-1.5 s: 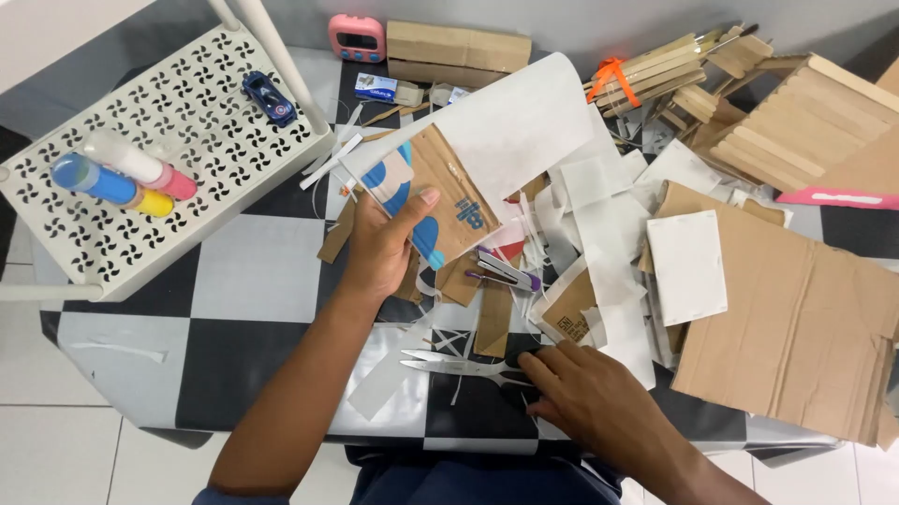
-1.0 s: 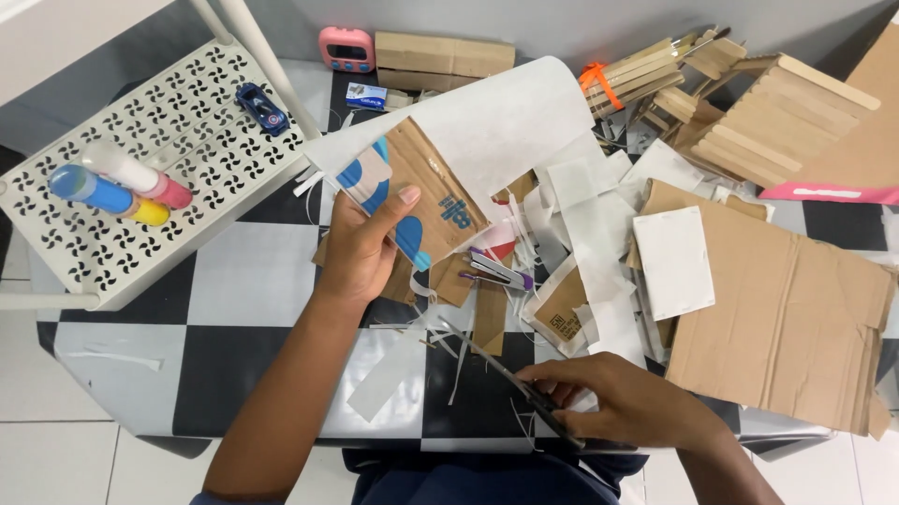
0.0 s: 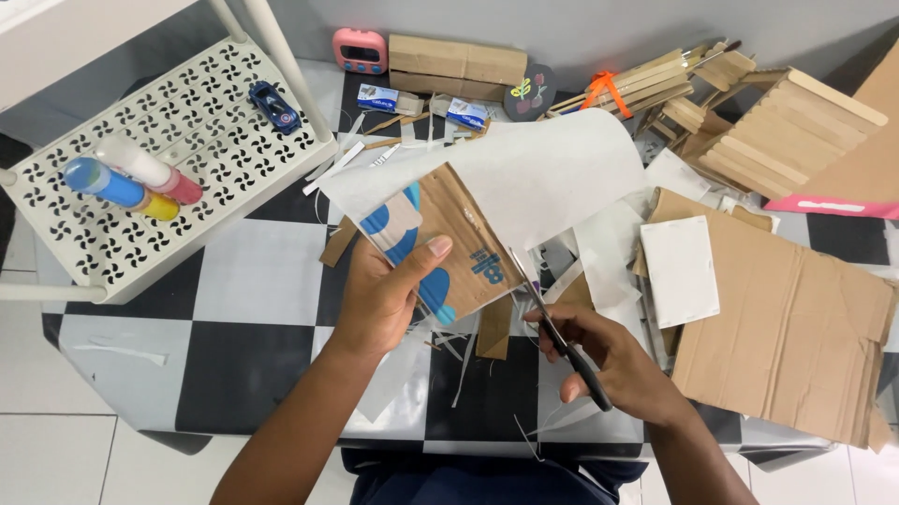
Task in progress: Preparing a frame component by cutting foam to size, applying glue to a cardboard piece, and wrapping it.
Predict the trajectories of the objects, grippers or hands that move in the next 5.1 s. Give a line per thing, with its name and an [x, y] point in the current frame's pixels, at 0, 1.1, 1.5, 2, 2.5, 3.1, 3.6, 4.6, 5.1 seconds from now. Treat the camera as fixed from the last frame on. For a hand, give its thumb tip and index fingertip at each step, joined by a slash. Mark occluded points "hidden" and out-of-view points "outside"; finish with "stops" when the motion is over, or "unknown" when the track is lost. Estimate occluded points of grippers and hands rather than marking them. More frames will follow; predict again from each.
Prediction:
black-handled scissors: [552, 328] [555, 319] [557, 317] [559, 316] [558, 308] [558, 305] [604, 332] [624, 327] [616, 321]
printed cardboard piece with white foam backing: [441, 244] [450, 243] [468, 257] [482, 276] [489, 287] [495, 299] [496, 338] [495, 350] [495, 352]
large white foam sheet: [534, 175] [545, 176] [563, 199] [577, 219] [582, 218] [577, 213] [563, 247] [634, 249] [638, 243]
left hand: [445, 243]/[443, 193] [453, 243]/[448, 194] [471, 256]/[477, 219] [487, 273]/[450, 290] [487, 284]/[482, 284] [507, 292]/[501, 283] [503, 333]/[522, 289] [503, 346]/[517, 330] [503, 346]/[524, 318]
right hand: [567, 393]/[530, 320] [563, 376]/[538, 317] [566, 376]/[536, 315] [561, 375]/[537, 312] [544, 367]/[539, 315] [550, 367]/[541, 315] [623, 385]/[570, 338] [636, 380]/[589, 321] [637, 374]/[596, 323]

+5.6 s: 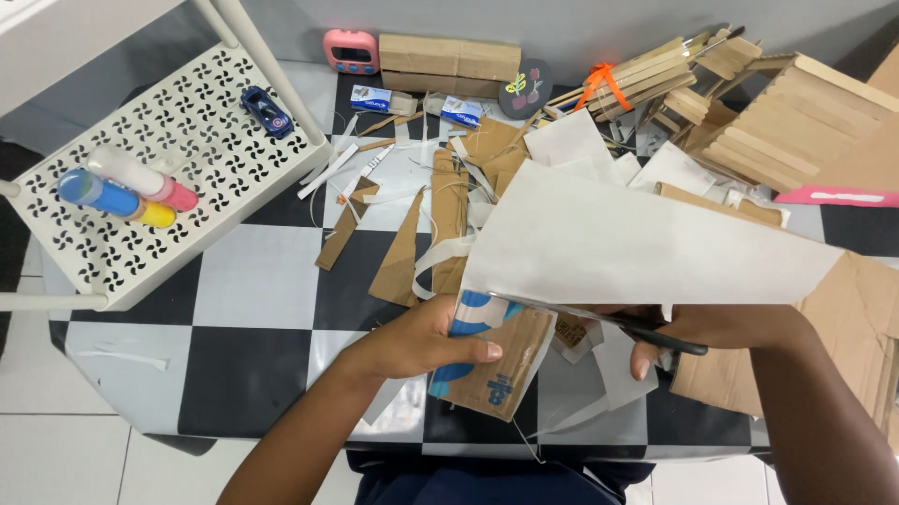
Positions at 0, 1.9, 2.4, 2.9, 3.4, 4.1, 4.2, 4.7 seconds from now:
black-handled scissors: [604, 318] hidden [769, 226] [516, 216] [515, 214] stops
printed cardboard piece with white foam backing: [490, 355] [440, 237] [441, 247] [454, 256] [461, 234] [441, 184] [429, 181] [428, 177]
large white foam sheet: [629, 245] hidden [633, 199] stops
small purple stapler: hidden [512, 280] [512, 280] hidden hidden [492, 267] [487, 271] [473, 253]
left hand: [498, 350]/[520, 329] [459, 251]/[481, 250] [464, 265]/[464, 272] [476, 279]/[470, 291] [454, 252]/[474, 252] [434, 219]/[424, 220] [424, 216]/[415, 216] [423, 218]/[415, 214]

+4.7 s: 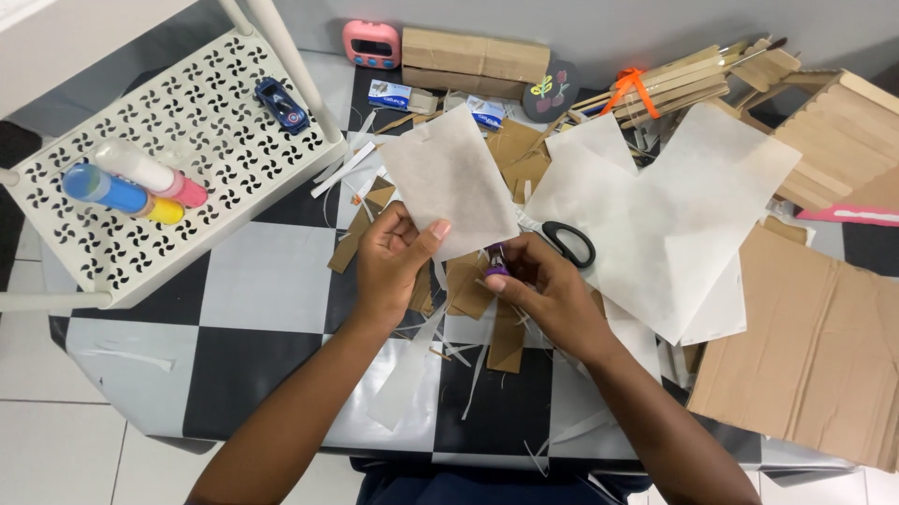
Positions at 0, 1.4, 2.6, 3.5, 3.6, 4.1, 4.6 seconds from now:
printed cardboard piece with white foam backing: [451, 182] [476, 202] [484, 210] [475, 207] [478, 210] [489, 226] [507, 236]
small purple stapler: [497, 267] [507, 263] [505, 272] [557, 254] [559, 255] [557, 252] [571, 252]
left hand: [444, 225]/[435, 220] [470, 245]/[454, 244] [477, 242]/[466, 245] [464, 235]/[455, 236] [467, 237]/[458, 236] [465, 250]/[457, 245] [497, 292]/[490, 254]
right hand: [487, 283]/[494, 257] [498, 276]/[494, 246] [494, 276]/[493, 252] [524, 261]/[532, 245] [522, 258]/[531, 248] [534, 257]/[537, 235] [531, 251]/[547, 243]

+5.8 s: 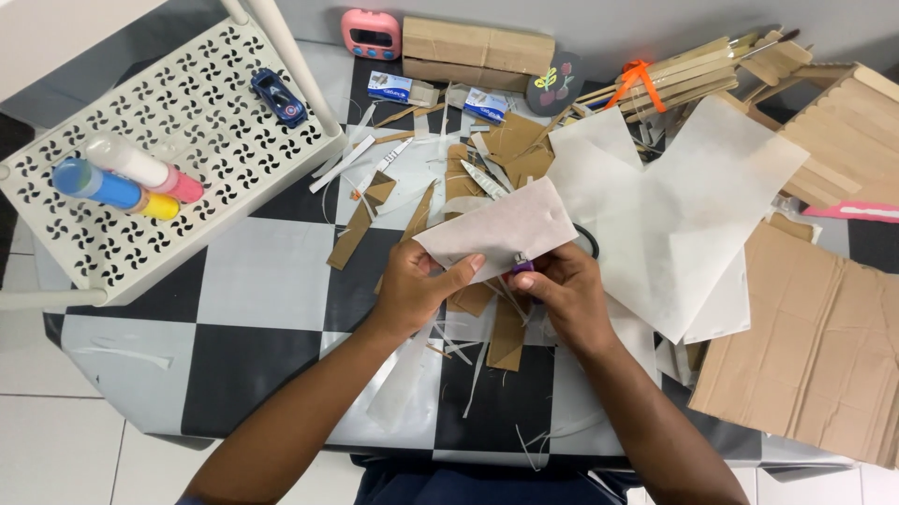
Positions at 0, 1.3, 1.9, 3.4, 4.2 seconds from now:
printed cardboard piece with white foam backing: [496, 231] [489, 242] [468, 227] [471, 195] [482, 216]
small purple stapler: [521, 268] [511, 270] [521, 262] [542, 247] [527, 258]
left hand: [491, 262]/[475, 240] [475, 251]/[470, 242] [453, 221]/[442, 218] [464, 233]/[443, 205] [473, 241]/[462, 221]
right hand: [516, 274]/[523, 251] [508, 272]/[510, 259] [516, 281]/[516, 246] [556, 239]/[540, 212] [530, 252]/[518, 223]

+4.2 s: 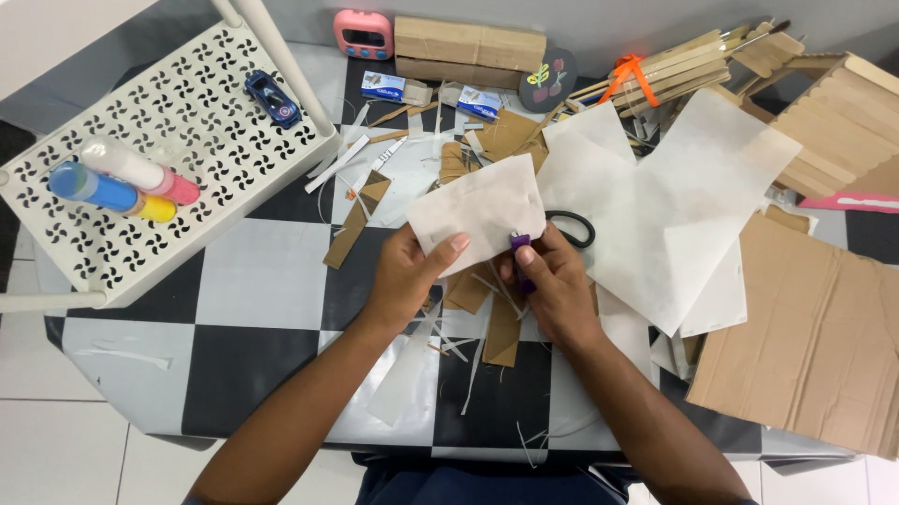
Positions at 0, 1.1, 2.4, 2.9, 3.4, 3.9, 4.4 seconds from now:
printed cardboard piece with white foam backing: [476, 215] [480, 218] [482, 219] [478, 202] [479, 216] [470, 206] [462, 191]
small purple stapler: [523, 255] [504, 264] [503, 262] [522, 263] [558, 238] [546, 243] [529, 247]
left hand: [468, 239]/[457, 220] [470, 241]/[466, 226] [439, 228]/[453, 239] [450, 221]/[448, 214] [438, 235]/[451, 206] [454, 231]/[448, 213] [462, 233]/[447, 205]
right hand: [525, 249]/[514, 221] [497, 267]/[498, 250] [502, 265]/[498, 253] [527, 253]/[512, 237] [525, 242]/[541, 223] [520, 246]/[528, 228] [522, 254]/[512, 228]

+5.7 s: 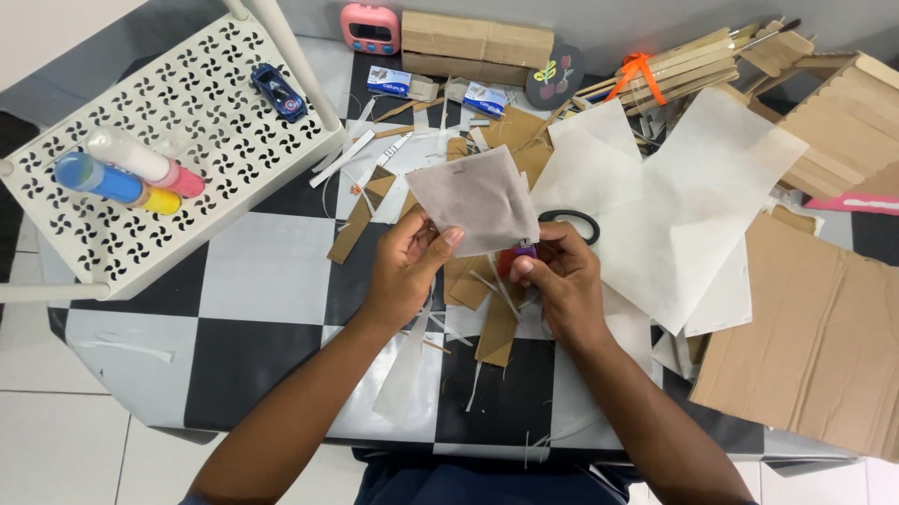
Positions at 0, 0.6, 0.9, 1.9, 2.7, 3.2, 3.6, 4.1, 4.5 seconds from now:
printed cardboard piece with white foam backing: [473, 202] [479, 201] [477, 200] [480, 205] [467, 205] [454, 191] [444, 185] [456, 197] [458, 199]
small purple stapler: [524, 254] [515, 261] [497, 270] [485, 273] [520, 246] [551, 239] [511, 247] [505, 258] [512, 258]
left hand: [457, 233]/[458, 204] [470, 236]/[468, 219] [470, 235]/[465, 219] [473, 244]/[467, 217] [465, 237]/[442, 216] [459, 228]/[441, 209] [462, 226]/[441, 208] [473, 236]/[455, 213] [476, 236]/[458, 213]
right hand: [519, 259]/[529, 235] [506, 269]/[514, 239] [486, 278]/[499, 243] [480, 285]/[492, 255] [521, 267]/[519, 231] [553, 243]/[549, 210] [509, 265]/[510, 231] stops

